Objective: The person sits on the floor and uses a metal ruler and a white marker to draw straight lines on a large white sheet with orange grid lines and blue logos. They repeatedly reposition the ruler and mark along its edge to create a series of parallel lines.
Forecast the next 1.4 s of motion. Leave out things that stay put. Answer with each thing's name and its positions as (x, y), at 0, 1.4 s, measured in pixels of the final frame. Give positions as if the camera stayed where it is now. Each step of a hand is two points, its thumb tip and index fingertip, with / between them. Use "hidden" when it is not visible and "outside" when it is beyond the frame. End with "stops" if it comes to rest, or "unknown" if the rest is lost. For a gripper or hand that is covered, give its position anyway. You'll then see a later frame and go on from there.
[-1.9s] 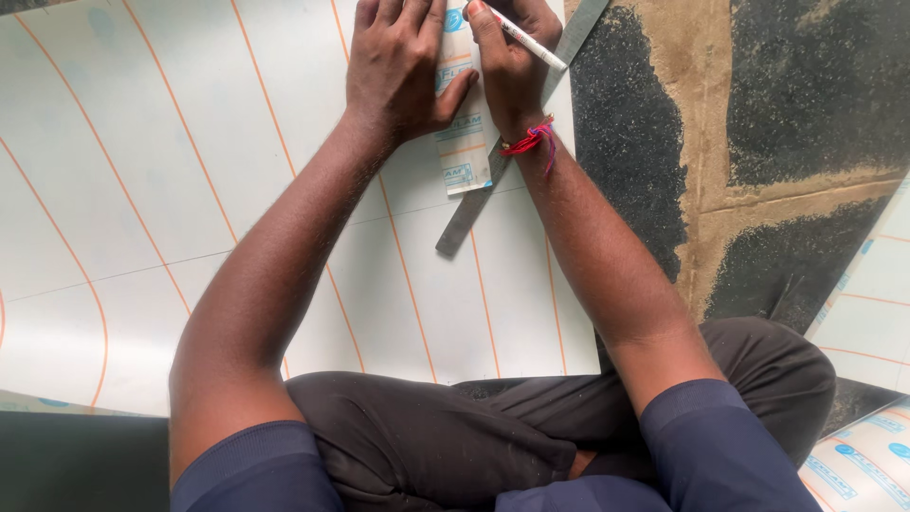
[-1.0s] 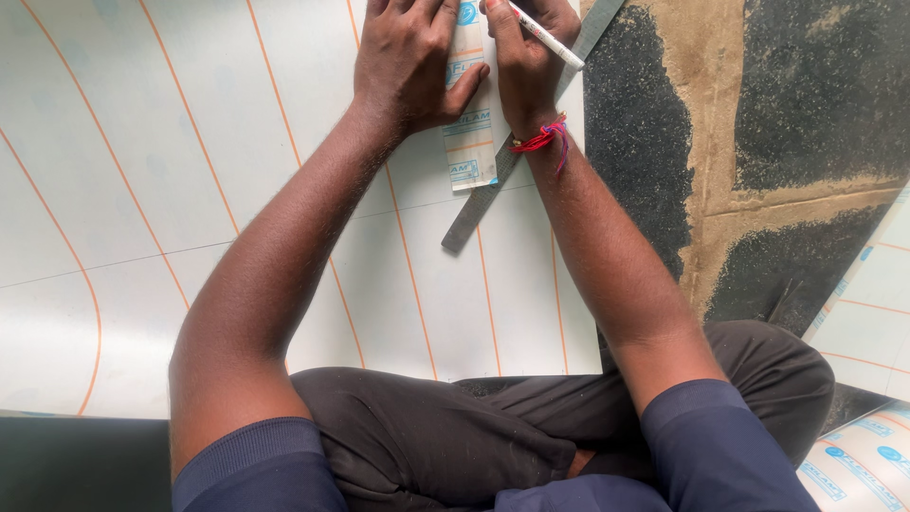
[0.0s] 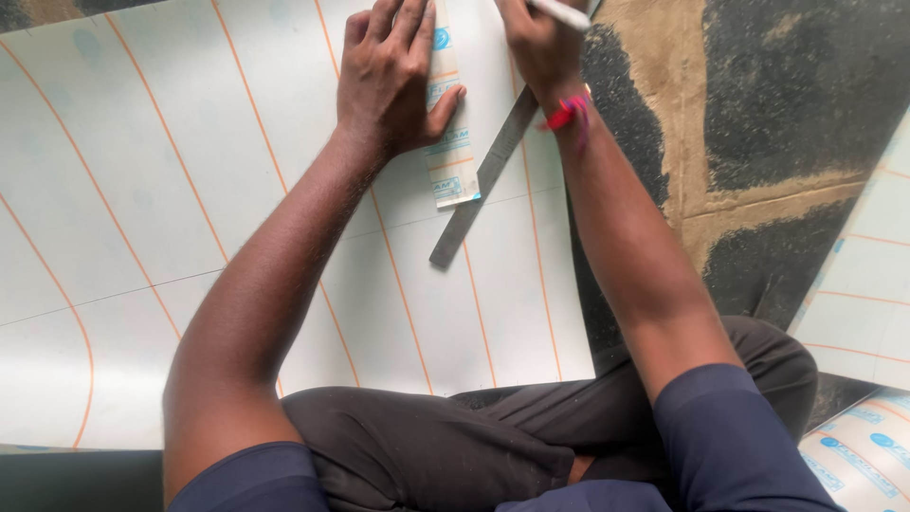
white marker pen: (557, 11) (593, 45)
long metal ruler: (509, 135) (699, 114)
narrow strip with blue logos: (451, 114) (502, 108)
left hand: (450, 83)/(415, 7) (513, 72)/outside
right hand: outside/(512, 1) (549, 6)/(528, 17)

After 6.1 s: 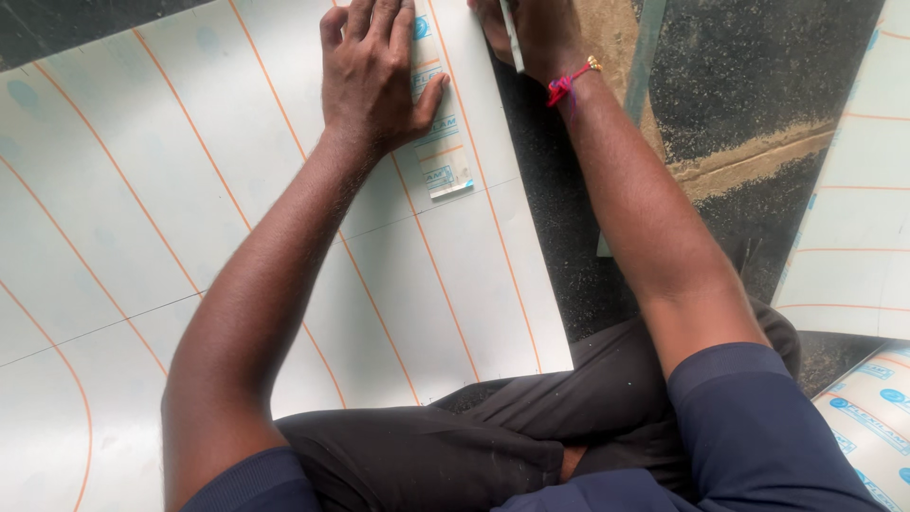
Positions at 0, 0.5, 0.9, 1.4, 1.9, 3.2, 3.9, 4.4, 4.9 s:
white marker pen: hidden hidden hidden (690, 157) (619, 187) (534, 290) (548, 276) (535, 303) (595, 292)
long metal ruler: (638, 78) (638, 78) (638, 78) (638, 78) outside (488, 170) (496, 188) (481, 177) (468, 180)
narrow strip with blue logos: (438, 102) (488, 94) (494, 94) (587, 170) stops
left hand: (432, 74)/outside (490, 59)/outside (496, 55)/outside (535, 277)/(562, 204) (441, 268)/(386, 201) (434, 245)/(371, 177) (447, 211)/(409, 181) (470, 161)/(447, 87) (469, 136)/(418, 47)

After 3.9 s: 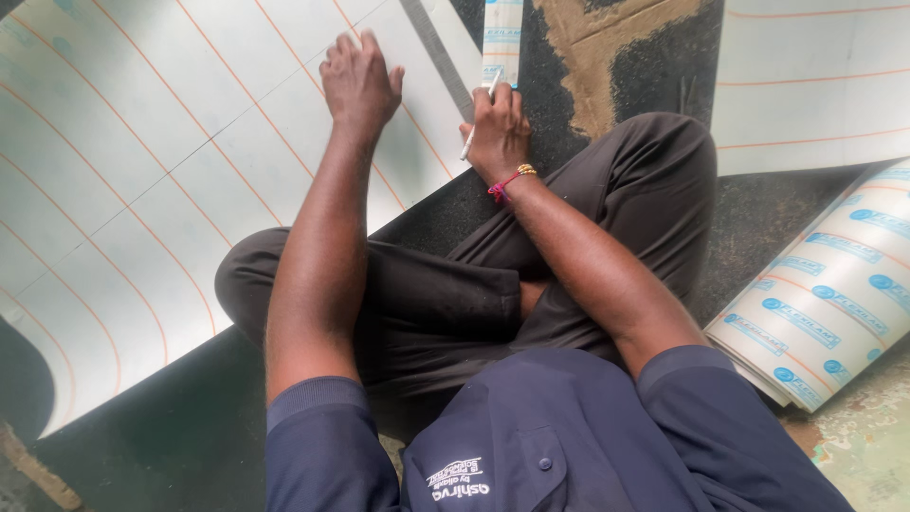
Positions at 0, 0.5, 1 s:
white marker pen: (481, 114) (466, 130) (507, 103)
long metal ruler: (434, 50) (423, 46) (424, 65)
left hand: (396, 74)/(361, 49) (410, 30)/outside (405, 5)/outside
right hand: (465, 128)/(478, 100) (461, 144)/(460, 118) (481, 120)/(491, 66)

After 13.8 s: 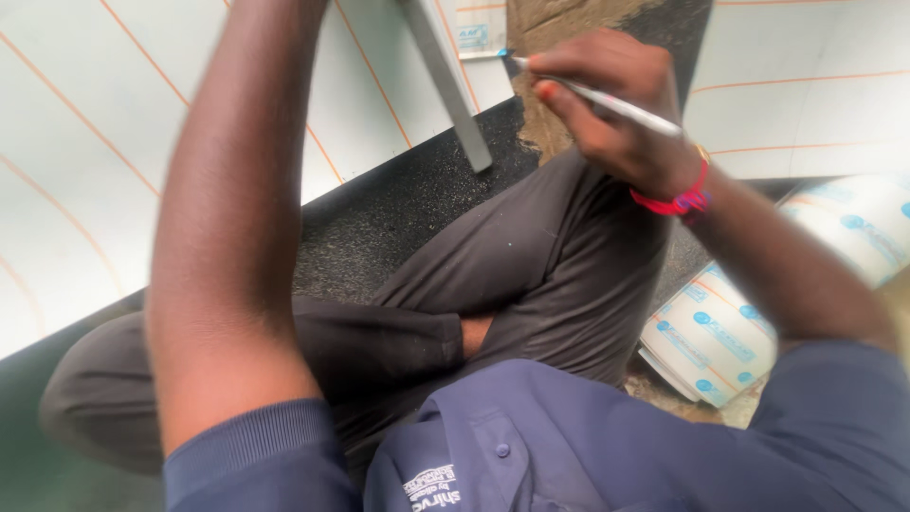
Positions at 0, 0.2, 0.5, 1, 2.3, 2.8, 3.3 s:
white marker pen: (604, 100) (683, 213) (665, 250) (642, 214) hidden hidden hidden
long metal ruler: hidden (367, 95) (268, 88) stops
right hand: (543, 89)/(540, 72) (639, 181)/(629, 152) (642, 228)/(631, 206) (637, 195)/(611, 156) unknown

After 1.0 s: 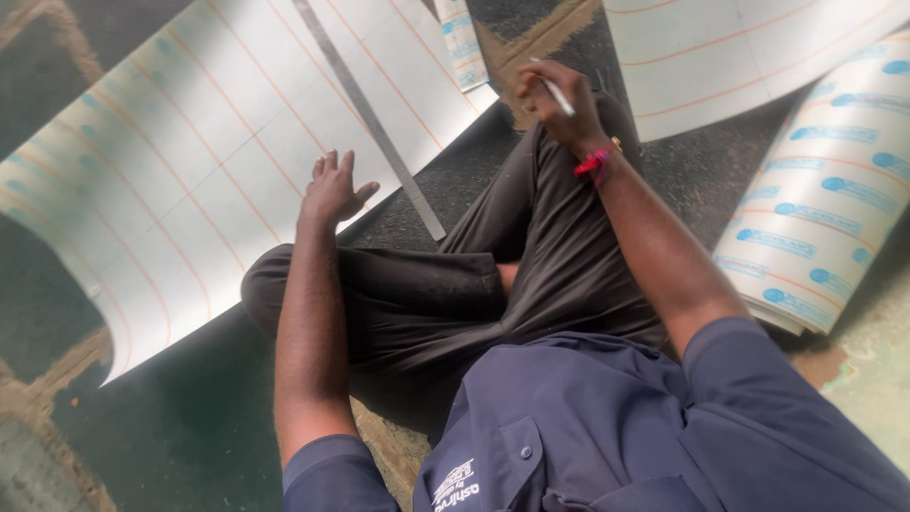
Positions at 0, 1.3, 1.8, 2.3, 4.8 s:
narrow strip with blue logos: (461, 40) (461, 40) (461, 40) (461, 40) (390, 86)
left hand: (379, 189)/(347, 152) (370, 172)/(341, 146) (369, 171)/(342, 147) (375, 181)/(347, 149) (406, 123)/(375, 117)

